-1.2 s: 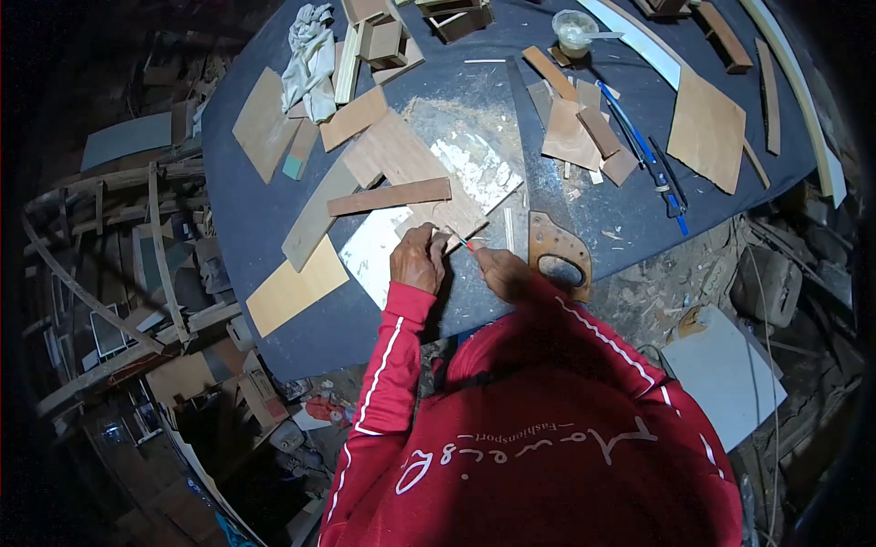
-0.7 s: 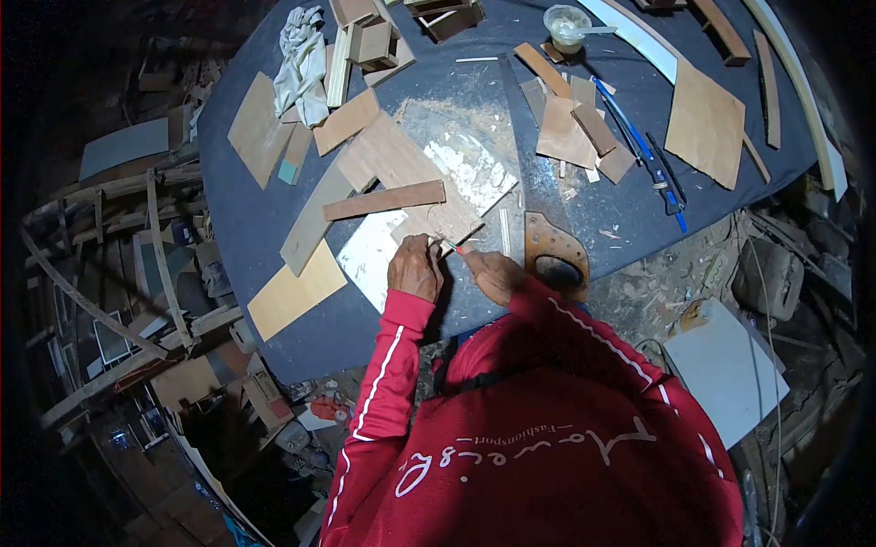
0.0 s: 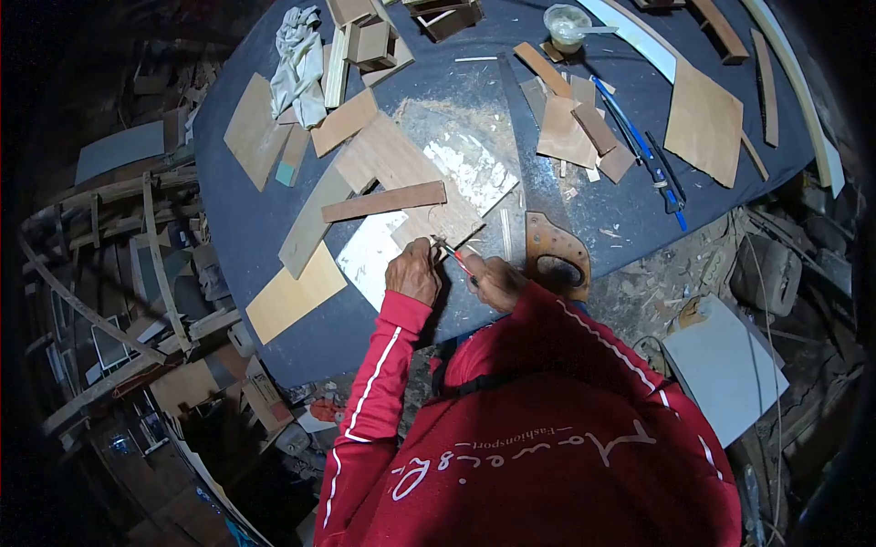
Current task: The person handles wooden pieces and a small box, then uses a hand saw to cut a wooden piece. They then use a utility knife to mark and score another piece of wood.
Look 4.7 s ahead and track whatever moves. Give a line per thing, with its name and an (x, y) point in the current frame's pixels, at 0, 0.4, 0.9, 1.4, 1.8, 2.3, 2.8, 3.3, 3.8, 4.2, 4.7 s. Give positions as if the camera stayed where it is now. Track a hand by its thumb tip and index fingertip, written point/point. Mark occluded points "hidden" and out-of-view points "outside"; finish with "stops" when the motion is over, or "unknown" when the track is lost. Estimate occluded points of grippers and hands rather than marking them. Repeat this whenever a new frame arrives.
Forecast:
red-handled utility knife: (458, 258) (455, 252) (456, 258) (455, 251) (458, 255) (456, 253) (459, 248) (474, 248) (460, 250) (450, 255) (449, 256)
left hand: (427, 255)/(424, 256) (427, 259)/(425, 256) (427, 259)/(426, 257) (427, 260)/(425, 256) (426, 259)/(425, 256) (427, 258)/(426, 256) (426, 259)/(424, 255) (414, 237)/(417, 243) (421, 247)/(419, 250) (431, 250)/(423, 256) (429, 250)/(422, 254)
right hand: (462, 250)/(479, 293) (461, 273)/(457, 260) (460, 272)/(461, 269) (461, 272)/(468, 267) (467, 279)/(467, 263) (467, 273)/(465, 263) (469, 268)/(472, 261) (476, 262)/(473, 254) (465, 276)/(465, 262) (459, 278)/(458, 262) (455, 278)/(454, 265)

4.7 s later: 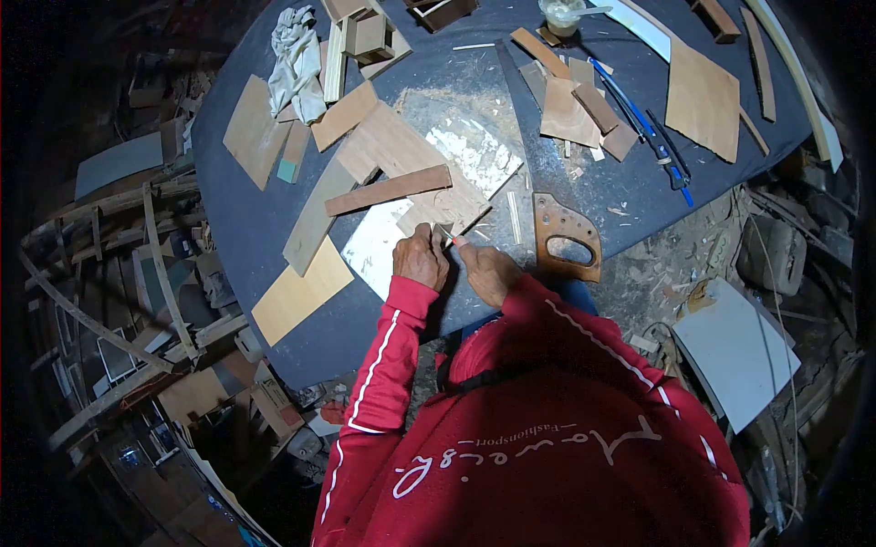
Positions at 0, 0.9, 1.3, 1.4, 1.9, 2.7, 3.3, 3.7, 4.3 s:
right hand: (465, 263)/(463, 250) (470, 272)/(468, 248) (476, 269)/(467, 241) (480, 267)/(473, 242) (483, 265)/(481, 249) (482, 273)/(473, 247) (476, 258)/(478, 252) (471, 263)/(474, 257) (477, 259)/(477, 245)

